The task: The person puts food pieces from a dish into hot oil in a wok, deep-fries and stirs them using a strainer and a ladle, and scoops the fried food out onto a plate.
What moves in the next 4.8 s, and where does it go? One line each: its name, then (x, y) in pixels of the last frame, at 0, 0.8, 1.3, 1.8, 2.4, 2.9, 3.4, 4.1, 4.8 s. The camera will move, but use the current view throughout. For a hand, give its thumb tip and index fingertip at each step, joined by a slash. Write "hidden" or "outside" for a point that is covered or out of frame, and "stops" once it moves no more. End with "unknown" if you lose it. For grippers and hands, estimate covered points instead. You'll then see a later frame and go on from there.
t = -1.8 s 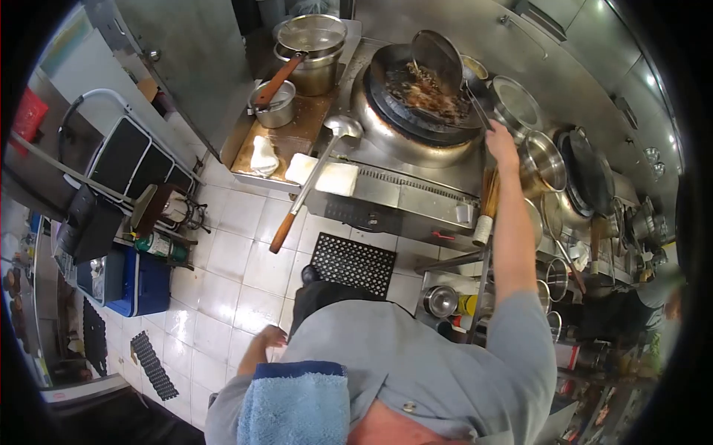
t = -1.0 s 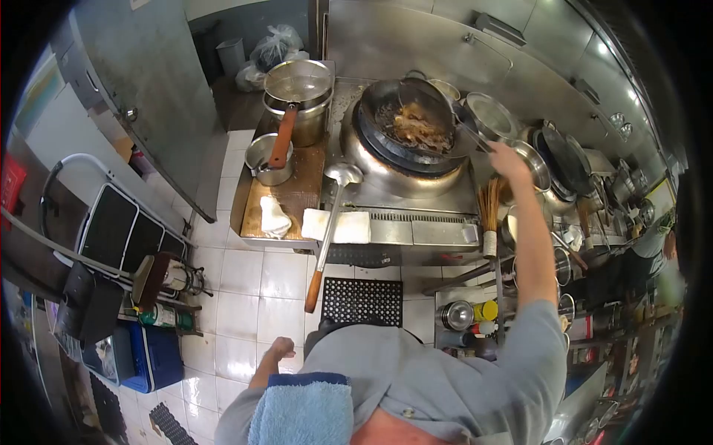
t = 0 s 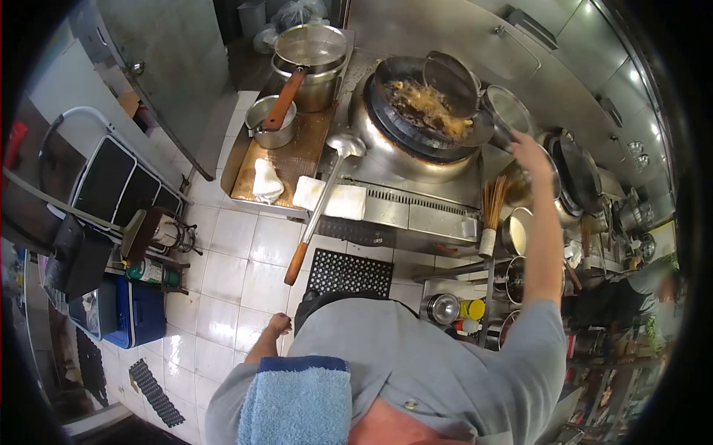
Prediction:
round mesh strainer with metal handle: (456, 87) (491, 92) (452, 87) (440, 84) (457, 76) (487, 82) (470, 72) (484, 102) (525, 112)
left hand: (288, 319)/(290, 319) (285, 295)/(287, 296) (289, 326)/(292, 328) (288, 302)/(290, 304) (289, 313)/(291, 314) (303, 314)/(303, 314) (271, 309)/(270, 306) (288, 312)/(288, 311) (314, 307)/(314, 308)
right hand: (515, 145)/(513, 131) (509, 156)/(508, 147) (501, 158)/(498, 148) (507, 173)/(505, 153) (506, 170)/(506, 152) (517, 161)/(520, 148) (498, 168)/(502, 148) (509, 182)/(505, 176) (542, 168)/(542, 167)

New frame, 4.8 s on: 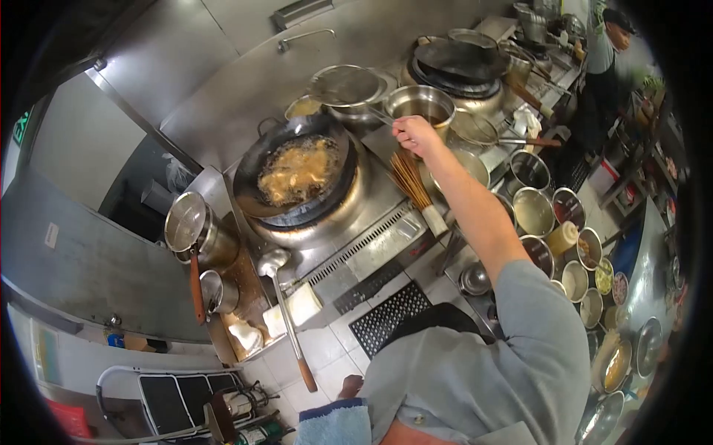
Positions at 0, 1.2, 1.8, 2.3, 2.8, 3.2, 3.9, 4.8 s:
round mesh strainer with metal handle: (351, 88) (388, 72) (338, 110) (289, 154) (283, 171) (283, 171) hidden hidden
left hand: (364, 380)/(365, 380) (381, 380)/(380, 379) (363, 384)/(364, 382) outside (362, 408)/(363, 406) (381, 439)/(380, 439) (449, 426)/(446, 425) (399, 437)/(402, 436)
right hand: (394, 125)/(392, 125) (412, 78)/(416, 84) (364, 104)/(361, 107) (354, 176)/(351, 175) (383, 293)/(387, 290) (415, 292)/(418, 295) (411, 287)/(416, 287) (389, 423)/(383, 418)

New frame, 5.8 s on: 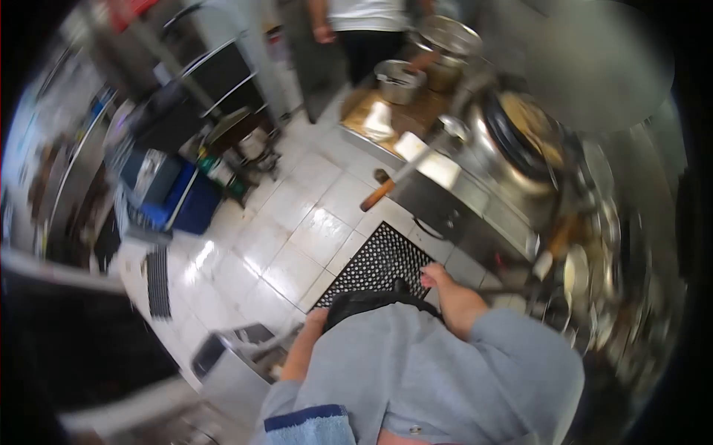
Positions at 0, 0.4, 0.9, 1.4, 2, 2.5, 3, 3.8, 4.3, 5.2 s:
left hand: (332, 316)/(330, 314) (337, 323)/(337, 324) (334, 326)/(330, 327) (318, 302)/(319, 302) (312, 328)/(313, 327) (370, 353)/(375, 354) (397, 359)/(399, 356) outside outside outside
right hand: (419, 269)/(421, 273) (475, 242)/(469, 249) (486, 256)/(483, 261) (369, 252)/(369, 251) (300, 248)/(300, 246) (267, 291)/(268, 290) (239, 285)/(243, 286) (249, 438)/(253, 432) stops

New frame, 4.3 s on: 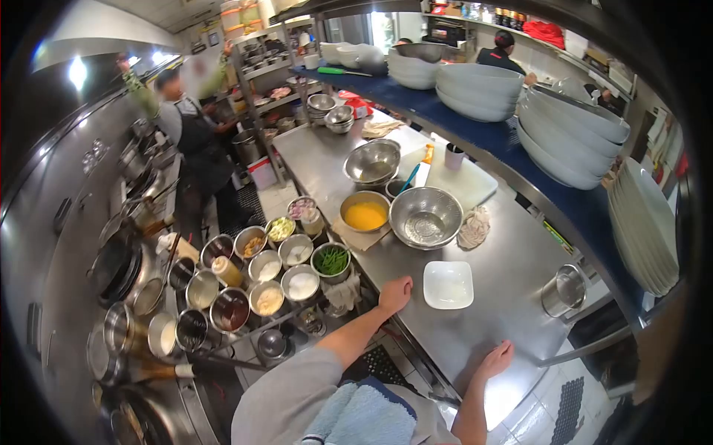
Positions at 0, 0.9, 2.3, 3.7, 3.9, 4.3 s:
left hand: (407, 285)/(408, 285) (409, 286)/(410, 285) (405, 284)/(405, 284) (302, 424)/(304, 421) (294, 415)/(291, 409) (292, 400)/(289, 393)
right hand: (508, 342)/(502, 344) (510, 342)/(504, 342) outside (315, 375)/(314, 351) (300, 344)/(302, 317) (318, 352)/(321, 324)

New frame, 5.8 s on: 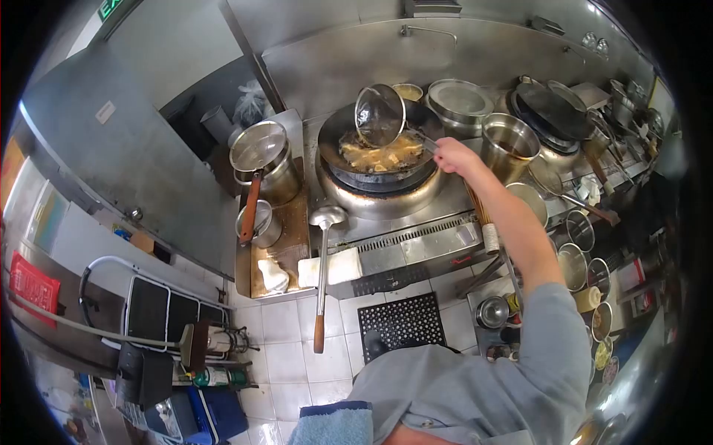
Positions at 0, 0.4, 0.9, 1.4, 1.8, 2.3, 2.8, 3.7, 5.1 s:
round mesh strainer with metal handle: (383, 118) (376, 141) (399, 108) (379, 121) (372, 109) (385, 109) (407, 95) (346, 133) (375, 134)
left hand: (348, 389)/(348, 390) (332, 378)/(333, 380) (352, 375)/(352, 377) (357, 368)/(358, 370) (358, 360)/(359, 363) (356, 366)/(356, 368) (357, 364)/(357, 364) (356, 370)/(356, 371) (357, 372)/(357, 374)
right hand: (436, 154)/(431, 153) (484, 190)/(470, 173) (467, 159)/(458, 145) (473, 172)/(464, 153) (476, 174)/(468, 155) (477, 176)/(470, 156) (464, 153)/(459, 135) (467, 174)/(454, 156) (458, 185)/(450, 170)

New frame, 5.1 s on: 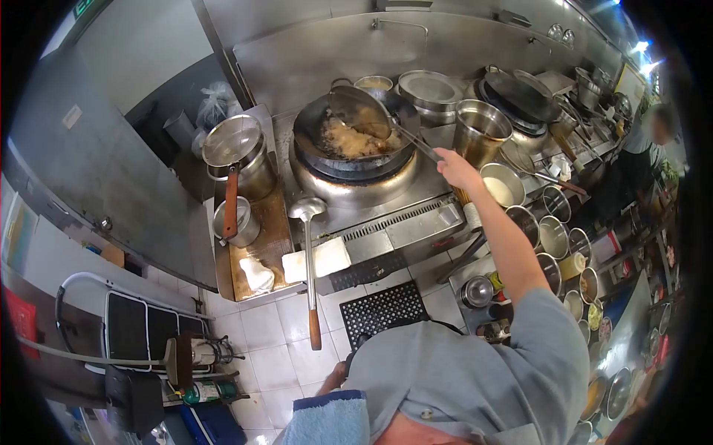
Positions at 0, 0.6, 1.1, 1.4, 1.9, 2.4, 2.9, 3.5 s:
round mesh strainer with metal handle: (365, 115) (369, 89) (377, 90) (364, 98) (426, 142) (455, 143) hidden hidden
left hand: (353, 366)/(354, 368) (352, 366)/(352, 368) (353, 364)/(354, 366) (352, 360)/(353, 362) (374, 329)/(371, 330) (431, 321)/(427, 321) (432, 298)/(431, 295) (472, 318)/(469, 316)
right hand: (444, 164)/(435, 150) (442, 147)/(435, 136) (436, 137)/(431, 126) (421, 146)/(412, 131) (462, 204)/(465, 189) (580, 331)/(582, 323) unknown

